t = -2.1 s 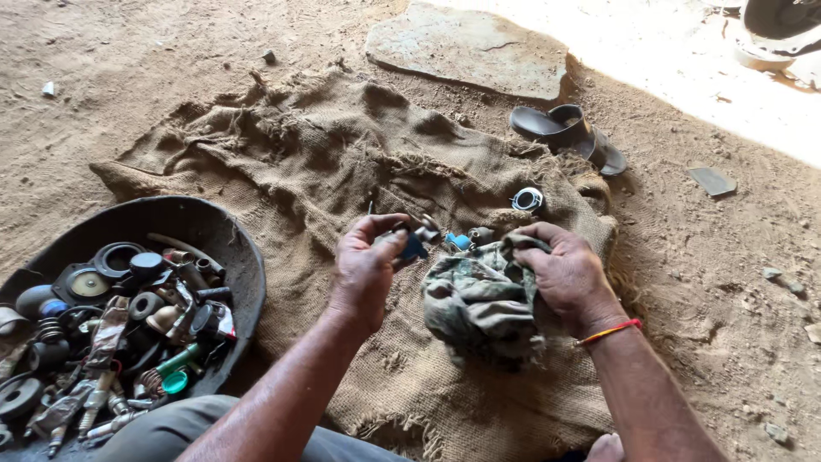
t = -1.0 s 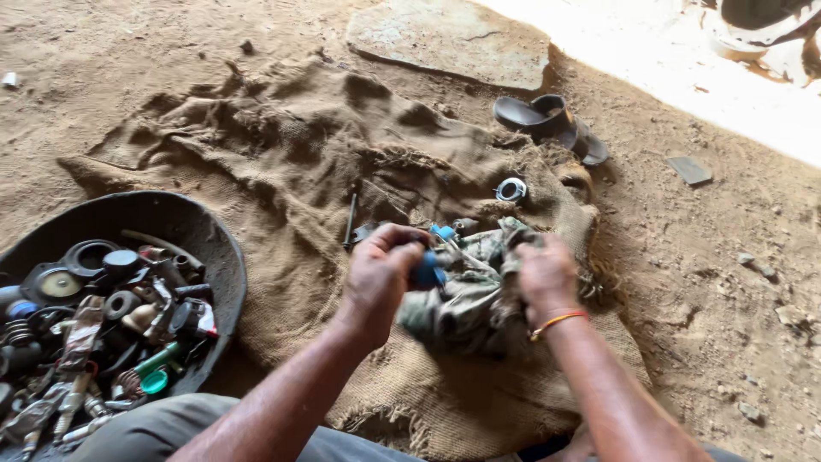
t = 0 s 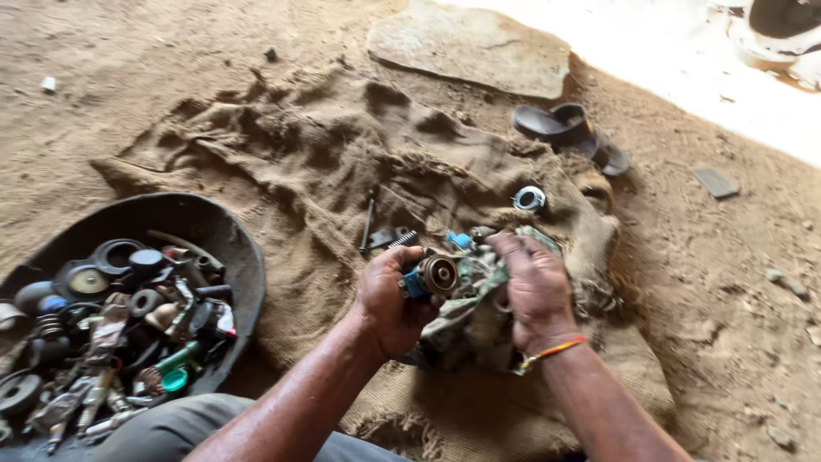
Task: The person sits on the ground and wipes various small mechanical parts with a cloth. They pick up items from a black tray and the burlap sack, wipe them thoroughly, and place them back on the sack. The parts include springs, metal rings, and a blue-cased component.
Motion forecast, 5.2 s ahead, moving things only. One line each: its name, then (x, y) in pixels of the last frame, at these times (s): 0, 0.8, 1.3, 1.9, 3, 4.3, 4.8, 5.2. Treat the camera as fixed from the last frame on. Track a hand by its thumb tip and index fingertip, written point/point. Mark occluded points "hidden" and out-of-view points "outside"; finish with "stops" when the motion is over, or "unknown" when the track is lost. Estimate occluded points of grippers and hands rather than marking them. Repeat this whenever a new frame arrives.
camouflage wiping cloth: (481, 302) (451, 330) (456, 323) (468, 304) (445, 327) (477, 320) (461, 321) (457, 323)
blue-cased valve with metal bracket: (432, 276) (409, 288) (420, 279) (422, 257) hidden (442, 310) (431, 258) (450, 253)
left hand: (418, 244)/(431, 255) (414, 248)/(427, 275) (403, 244)/(419, 257) (399, 226)/(411, 237) (412, 250)/(423, 256) (443, 271)/(455, 267) (443, 255)/(438, 197) (432, 258)/(445, 236)
right hand: (499, 234)/(486, 238) (440, 286)/(424, 272) (449, 274)/(440, 266) (464, 270)/(457, 270) (430, 275)/(429, 258) (462, 267)/(460, 261) (486, 246)/(455, 266) (461, 261)/(462, 231)

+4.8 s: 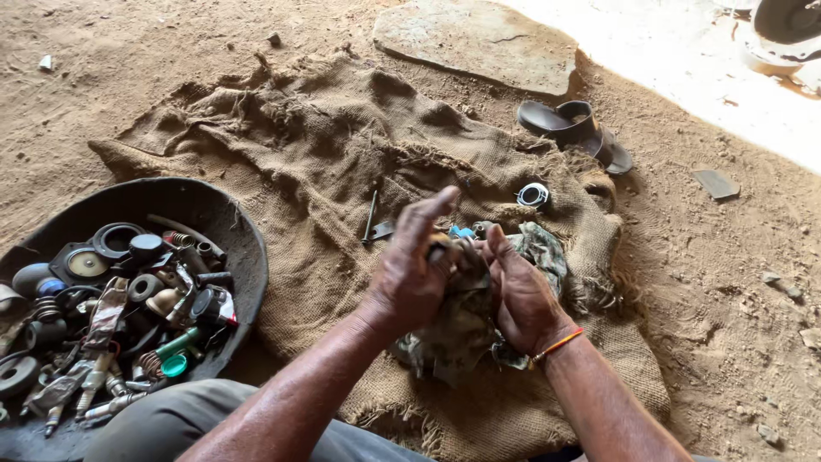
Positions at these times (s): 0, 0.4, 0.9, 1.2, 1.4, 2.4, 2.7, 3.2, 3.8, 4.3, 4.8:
camouflage wiping cloth: (467, 314) (464, 316) (487, 290) (472, 311) (465, 322) (456, 318) (521, 265) (503, 285) (474, 313) (498, 291) (472, 306)
blue-cased valve with metal bracket: (440, 250) (458, 246) (431, 265) (432, 273) (437, 276) hidden hidden (448, 255) (446, 258) (460, 257) (448, 272)
left hand: (452, 248)/(450, 189) (441, 250)/(453, 229) (419, 235)/(444, 247) (429, 237)/(446, 255) (431, 236)/(447, 259) (431, 235)/(437, 271) (455, 258)/(443, 289) (449, 268)/(435, 204) (456, 274)/(448, 242) (472, 277)/(461, 232) (455, 279)/(449, 218)
right hand: (494, 240)/(462, 259) (470, 254)/(470, 224) (529, 235)/(525, 222) (475, 252)/(465, 241) (459, 265)/(447, 243) (456, 271)/(442, 252) (457, 267)/(454, 258) (560, 228)/(545, 219) (468, 259)/(462, 252) (522, 248)/(518, 240) (466, 261)/(454, 249)

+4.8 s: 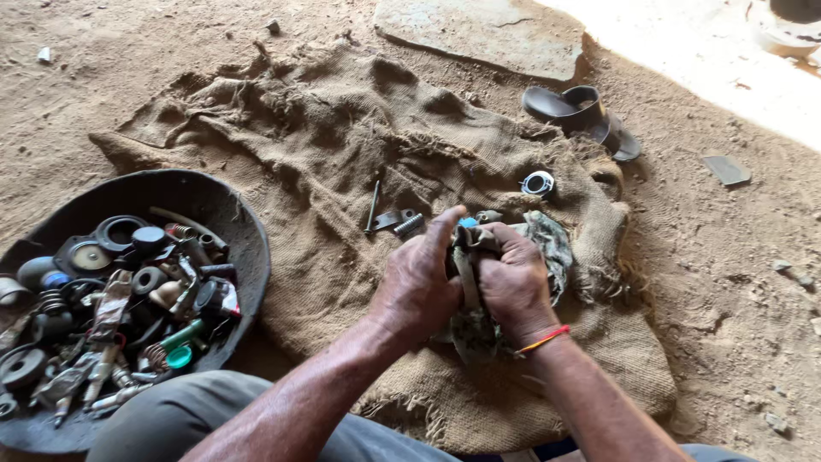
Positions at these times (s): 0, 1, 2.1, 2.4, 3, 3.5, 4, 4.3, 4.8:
camouflage wiping cloth: (477, 295) (480, 289) (474, 288) (495, 278) (476, 303) (520, 269) (537, 256) (537, 262) (494, 273)
blue-cased valve with metal bracket: (453, 261) (442, 269) (438, 260) (437, 258) (440, 249) (427, 261) (448, 256) (430, 246) (405, 232)
left hand: (459, 268)/(454, 205) (448, 238)/(452, 239) (450, 236)/(473, 244) (419, 205)/(443, 221) (411, 197)/(436, 217) (411, 200)/(435, 232) (477, 244)/(450, 231) (435, 212)/(439, 248) (410, 184)/(412, 204)
right hand: (471, 250)/(459, 237) (485, 239)/(471, 225) (483, 246)/(483, 251) (556, 228)/(566, 216) (471, 228)/(466, 224) (444, 272)/(433, 255) (466, 251)/(466, 251) (448, 262)/(443, 259) (460, 302)/(446, 273)

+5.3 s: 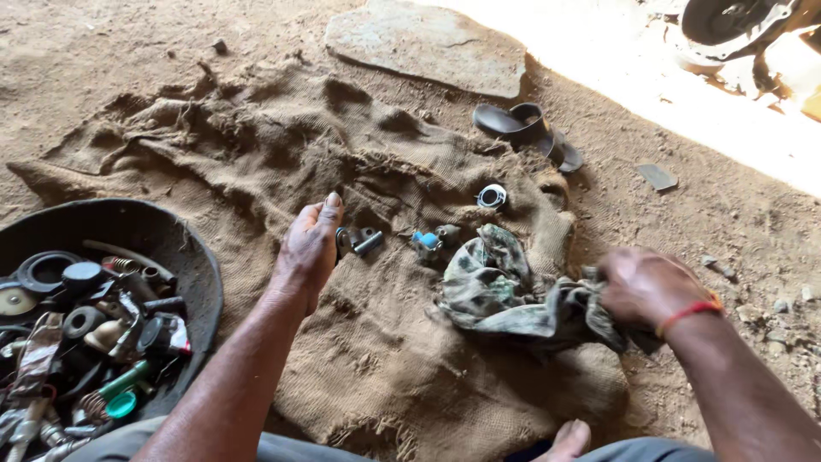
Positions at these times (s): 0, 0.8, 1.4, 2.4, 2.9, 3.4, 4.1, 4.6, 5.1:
camouflage wiping cloth: (520, 298) (510, 298) (522, 291) (487, 280) (489, 309) (492, 279) (486, 316) (476, 286) (492, 304)
blue-cased valve with metal bracket: (341, 241) (323, 245) stops
blue-cased valve with cylindrical metal end: (434, 239) (434, 239) (445, 208) (420, 291) (436, 297) (408, 306) (437, 291) (419, 328) (413, 290)
left hand: (332, 197)/(337, 215) (411, 243)/(395, 222) (442, 221)/(433, 236) (421, 274)/(422, 307) (423, 271)/(423, 303) (410, 269)/(419, 300) (430, 264)/(425, 257) (427, 286)/(443, 303) (383, 261)/(411, 280)
right hand: (614, 299)/(597, 274) (599, 264)/(575, 243) (582, 234)/(571, 231) (447, 283)/(441, 278) (505, 256)/(476, 270) (438, 288)/(432, 288) (476, 263)/(464, 271) (452, 287)/(451, 285) (539, 239)/(516, 232)

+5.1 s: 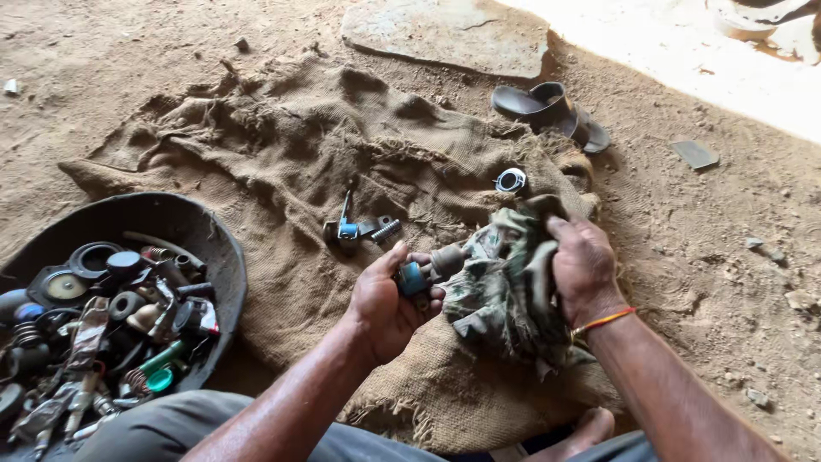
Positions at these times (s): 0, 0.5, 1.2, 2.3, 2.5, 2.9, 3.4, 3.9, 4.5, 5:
camouflage wiping cloth: (507, 285) (515, 263) (510, 274) (523, 272) (522, 274) (502, 283) (511, 288) (477, 292) (489, 278) (507, 279)
blue-cased valve with cylindrical metal end: (426, 271) hidden hidden hidden hidden hidden (406, 259) (410, 264) (432, 287) (462, 326)
left hand: (396, 243)/(424, 261) (404, 235)/(450, 242) (379, 247)/(428, 260) (396, 244)/(424, 263) (393, 243)/(415, 259) (448, 269)/(441, 238) (379, 224)/(392, 207) (399, 239)/(405, 210) (416, 268)/(414, 244) (457, 295)/(468, 268)
right hand: (554, 217)/(530, 211) (407, 326)/(405, 255) (430, 330)/(404, 266) (438, 334)/(421, 253) (441, 331)/(419, 255) (469, 320)/(455, 292) (570, 213)/(521, 209) (470, 249)/(437, 257) (450, 282)/(442, 275) (447, 294)/(431, 299)

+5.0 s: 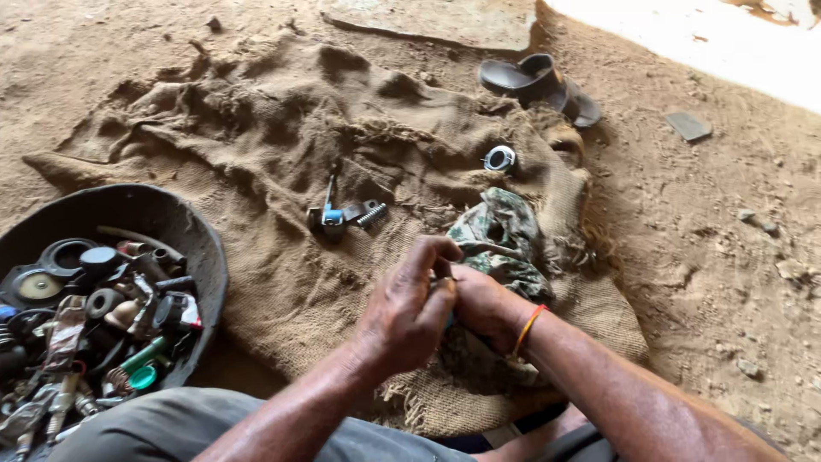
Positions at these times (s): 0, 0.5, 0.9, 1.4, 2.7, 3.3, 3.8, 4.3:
camouflage wiping cloth: (498, 263) (475, 294) (475, 305) (463, 291) (476, 294) (472, 291) (467, 290) (476, 296)
blue-cased valve with cylindrical metal end: (449, 314) (388, 264) (427, 248) (405, 226) (387, 224) (385, 220) (383, 248) (390, 229)
left hand: (443, 282)/(454, 254) (376, 235)/(391, 209) (423, 264)/(432, 212) (417, 243)/(420, 218) (376, 201)/(391, 220) (368, 200)/(386, 216) (392, 216)/(407, 217) (382, 211)/(393, 228)
right hand: (437, 281)/(420, 286) (456, 243)/(433, 241) (470, 231)/(436, 234) (454, 241)/(436, 226) (426, 256)/(418, 245) (424, 252)/(411, 250) (413, 269)/(403, 272) (413, 250)/(410, 272)

